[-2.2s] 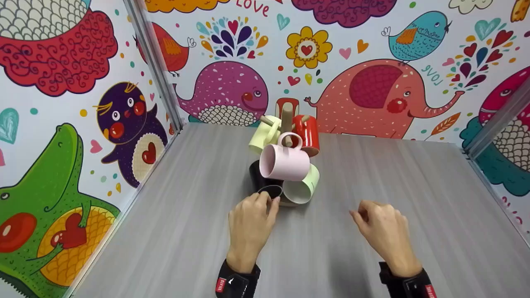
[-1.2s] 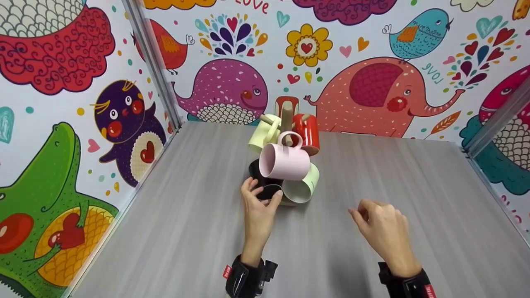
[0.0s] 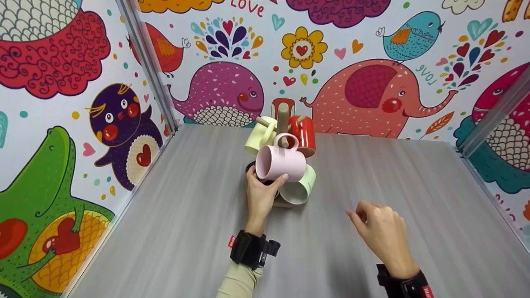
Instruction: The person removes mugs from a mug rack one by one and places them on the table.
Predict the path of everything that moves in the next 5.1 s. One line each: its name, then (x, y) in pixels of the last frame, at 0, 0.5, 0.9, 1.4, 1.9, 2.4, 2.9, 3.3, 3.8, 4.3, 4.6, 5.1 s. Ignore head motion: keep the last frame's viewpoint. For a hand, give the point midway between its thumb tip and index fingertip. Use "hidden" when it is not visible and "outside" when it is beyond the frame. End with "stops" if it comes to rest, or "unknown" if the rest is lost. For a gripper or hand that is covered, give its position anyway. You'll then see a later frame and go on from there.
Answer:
pink mug: (281, 163) (281, 163) (282, 163) (281, 164) (278, 166) (277, 167) (279, 173) (281, 174) (285, 178) (291, 182) (294, 184) (299, 190)
left hand: (270, 174) (274, 171) (276, 171) (275, 172) (271, 173) (271, 175) (274, 179) (277, 180) (282, 183) (290, 186) (293, 189) (298, 195)
right hand: (352, 221) (353, 221) (352, 221) (353, 221) (350, 221) (350, 222) (350, 222) (352, 221) (359, 209) (363, 203) (361, 201) (356, 197)

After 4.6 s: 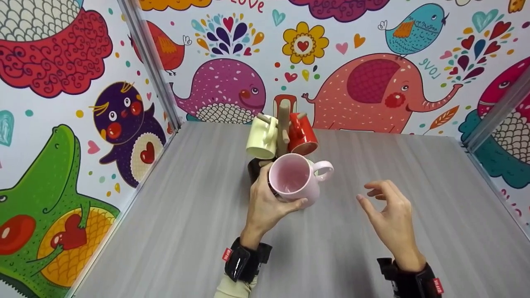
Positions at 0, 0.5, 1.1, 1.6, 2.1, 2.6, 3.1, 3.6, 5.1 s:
pink mug: (295, 180) (300, 185) (307, 195) (312, 200) (315, 203) (317, 207) (318, 205) (323, 197) (377, 172)
left hand: (294, 184) (299, 190) (308, 200) (312, 205) (314, 209) (314, 213) (316, 211) (316, 203) (297, 204)
right hand: (362, 196) (357, 192) (345, 197) (339, 205) (341, 212) (342, 219) (345, 218) (350, 209) (394, 192)

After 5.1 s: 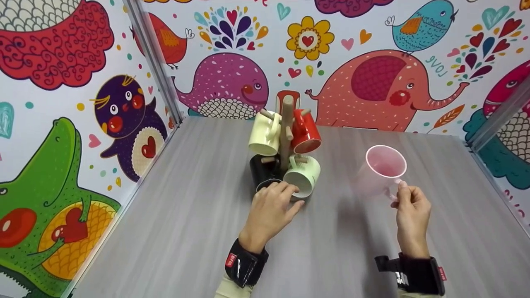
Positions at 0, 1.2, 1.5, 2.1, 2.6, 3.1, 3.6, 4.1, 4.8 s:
pink mug: (381, 171) (401, 183) (405, 184) (401, 192) (399, 198) stops
left hand: (299, 201) (344, 232) (357, 245) (364, 254) (365, 255) (369, 258) (368, 258) (367, 256) (350, 231)
right hand: (398, 192) (411, 205) (414, 205) (410, 211) (406, 215) (405, 216) (408, 214) (416, 211) (390, 192)

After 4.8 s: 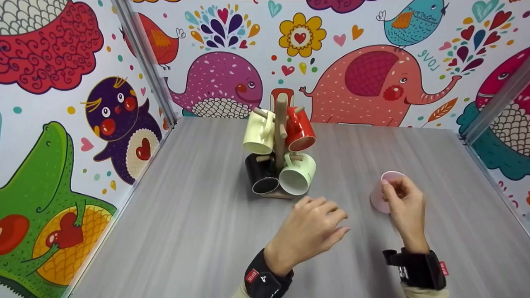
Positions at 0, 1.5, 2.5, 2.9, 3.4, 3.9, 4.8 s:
left hand: (346, 227) (292, 189) (278, 155) (272, 143) (268, 132) (272, 128) (272, 126)
right hand: (385, 187) (328, 219) (330, 219) (331, 221) stops

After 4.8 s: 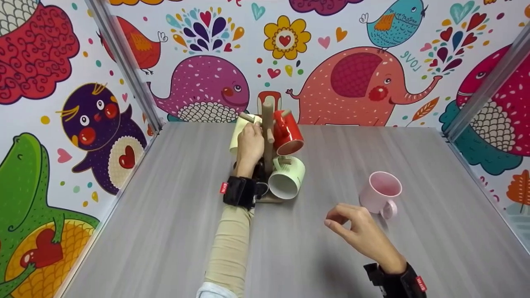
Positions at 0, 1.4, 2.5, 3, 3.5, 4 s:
pale yellow mug: (244, 134) (232, 129) (238, 158) (246, 163) (255, 167) (266, 173)
left hand: (259, 130) (230, 130) (219, 163) (222, 174) (226, 182) (234, 191)
right hand: (325, 226) (326, 223) (326, 223) (329, 220) (333, 212) (338, 208)

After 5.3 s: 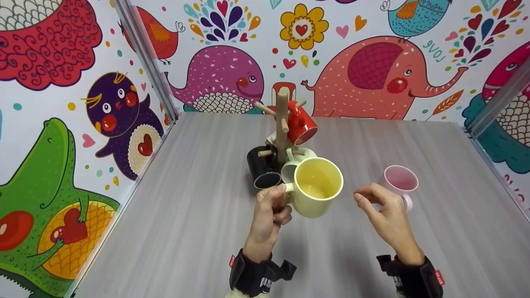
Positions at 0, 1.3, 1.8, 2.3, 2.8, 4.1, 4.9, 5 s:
pale yellow mug: (316, 187) (327, 200) (332, 202) (335, 203) (335, 204) (340, 203) (368, 189) (371, 187)
left hand: (286, 199) (295, 211) (299, 211) (302, 212) (302, 212) (311, 207) (319, 216) (320, 218)
right hand: (354, 200) (346, 199) (342, 206) (338, 208) (338, 208) (343, 209) (372, 194) (375, 192)

